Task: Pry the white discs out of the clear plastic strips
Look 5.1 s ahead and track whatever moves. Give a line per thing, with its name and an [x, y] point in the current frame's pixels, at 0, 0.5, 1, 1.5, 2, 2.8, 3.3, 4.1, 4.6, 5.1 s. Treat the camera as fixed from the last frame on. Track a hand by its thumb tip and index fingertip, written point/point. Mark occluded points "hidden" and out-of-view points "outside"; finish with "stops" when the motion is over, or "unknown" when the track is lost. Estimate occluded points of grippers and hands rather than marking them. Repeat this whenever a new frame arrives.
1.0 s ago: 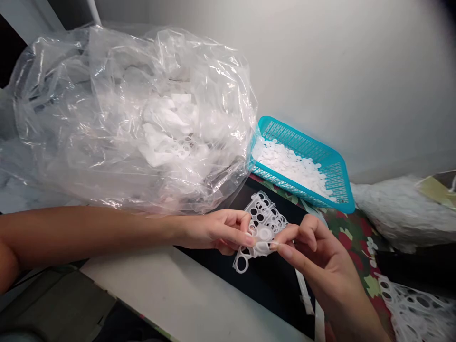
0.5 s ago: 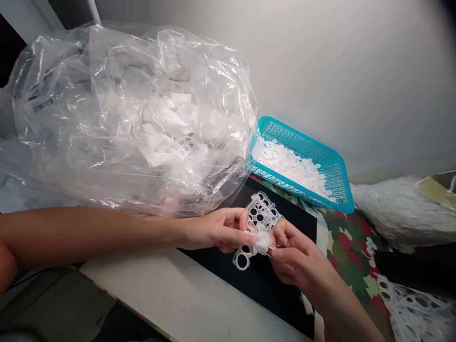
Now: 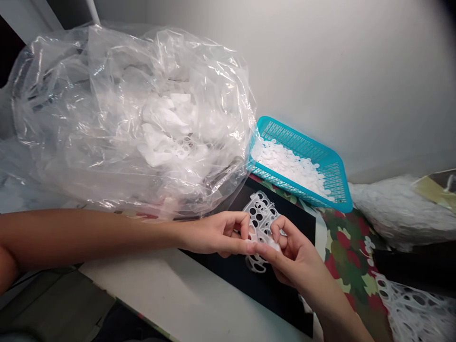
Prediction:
perforated clear plastic strip: [261, 228] [260, 226] [260, 221] [261, 221] [260, 227] [276, 244] [264, 249] [259, 235] stops
small white disc: hidden hidden [260, 238] [260, 244] [261, 251] [239, 235] [227, 227] hidden hidden hidden
left hand: [263, 247]/[243, 238] [259, 259]/[253, 249] [259, 258]/[246, 247] [257, 265]/[239, 250] [260, 267]/[249, 257] [257, 231]/[248, 231] [260, 240]/[258, 230] [260, 227]/[254, 232] [252, 216]/[245, 224] [261, 235]/[252, 227]
right hand: [259, 240]/[280, 244] [266, 232]/[280, 240] [275, 227]/[268, 233] [260, 253]/[258, 252] [267, 252]/[267, 246] [312, 226]/[322, 231] [271, 231]/[277, 240] [278, 226]/[277, 242] [280, 222]/[277, 237] [280, 229]/[277, 246]

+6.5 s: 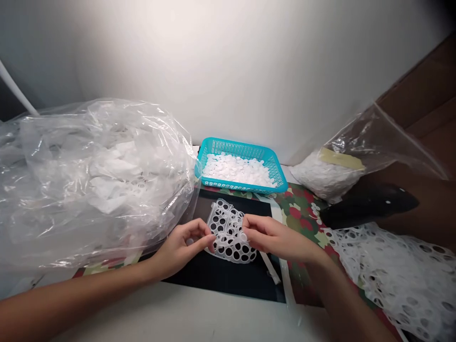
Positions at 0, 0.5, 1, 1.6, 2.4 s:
perforated clear plastic strip: [229, 234] [226, 223] [246, 232] stops
left hand: [216, 236]/[210, 245] [221, 265]/[222, 273] [215, 298]/[207, 312] [236, 144]/[238, 159] [242, 152]/[241, 149]
right hand: [244, 230]/[253, 241] [225, 259]/[225, 265] [277, 235]/[284, 241] [324, 271]/[341, 288] [359, 270]/[366, 287]

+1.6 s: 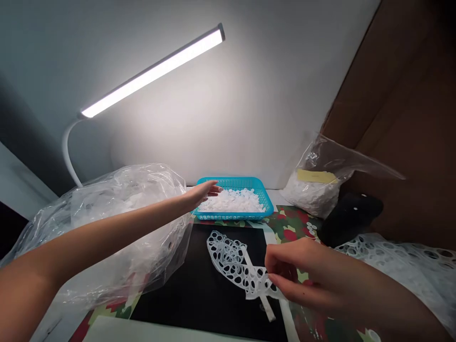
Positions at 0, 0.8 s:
left hand: [217, 182]/[222, 193] [225, 186]/[226, 184]
right hand: [279, 278]/[289, 291] [292, 269]/[300, 284]

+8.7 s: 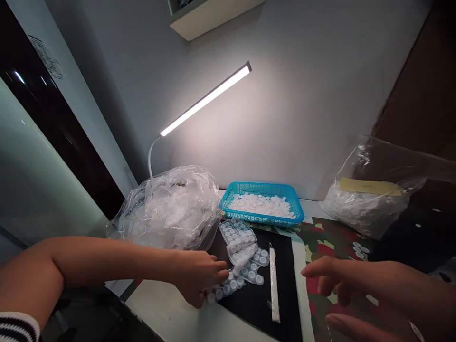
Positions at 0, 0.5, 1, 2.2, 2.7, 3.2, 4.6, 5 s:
white craft knife: [274, 283] [274, 283] [274, 283] [255, 239] [249, 237] [245, 259] [239, 264] [241, 269]
clear strip of white discs: [244, 249] [244, 249] [244, 249] [227, 282] [237, 283] [234, 281] [231, 277] [232, 276]
clear strip of white discs: [222, 288] [165, 191] hidden hidden hidden hidden hidden hidden
left hand: [200, 305]/[218, 288] [170, 176]/[170, 179] [221, 275]/[233, 279] outside [220, 236]/[219, 238] [223, 234]/[222, 237] stops

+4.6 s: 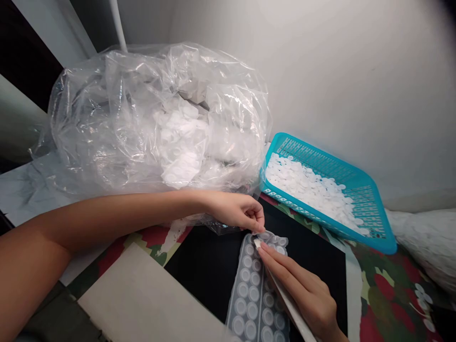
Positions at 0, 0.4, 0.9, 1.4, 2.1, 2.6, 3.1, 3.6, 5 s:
white craft knife: [285, 295] [287, 304] [283, 308] [309, 309] [309, 302] [305, 307] [308, 311] [302, 313] [298, 315]
left hand: [266, 232]/[258, 232] [266, 228]/[259, 226] [267, 238]/[261, 237] [263, 228]/[259, 226] [262, 234]/[257, 231] [265, 229]/[259, 229] [268, 230]/[262, 229] [267, 227]/[262, 226] [272, 219]/[266, 218]
right hand: [282, 277]/[264, 256] [269, 284]/[265, 267] [274, 284]/[256, 265] [276, 276]/[272, 260] [283, 271]/[273, 260] [284, 271]/[269, 259] [283, 276]/[275, 262] [284, 280]/[269, 263] [282, 287]/[266, 269]

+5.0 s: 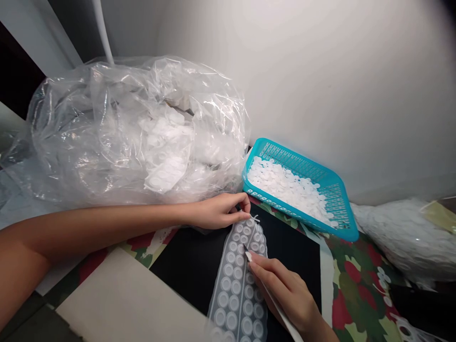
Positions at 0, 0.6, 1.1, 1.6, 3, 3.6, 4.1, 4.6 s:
white craft knife: [274, 302] [268, 299] [282, 303] [265, 302] [261, 308] [259, 306] [262, 303] [259, 302]
left hand: [251, 217]/[247, 216] [250, 217]/[248, 218] [246, 215]/[243, 216] [233, 237]/[247, 218] [239, 251]/[245, 222] [237, 248]/[249, 226] [234, 245]/[250, 222] [242, 254]/[250, 228]
right hand: [262, 279]/[248, 263] [255, 269]/[246, 257] [268, 286]/[256, 278] [255, 279]/[238, 264] [253, 289]/[242, 274] [254, 289]/[239, 271] [261, 296]/[244, 275] [261, 288]/[243, 271]

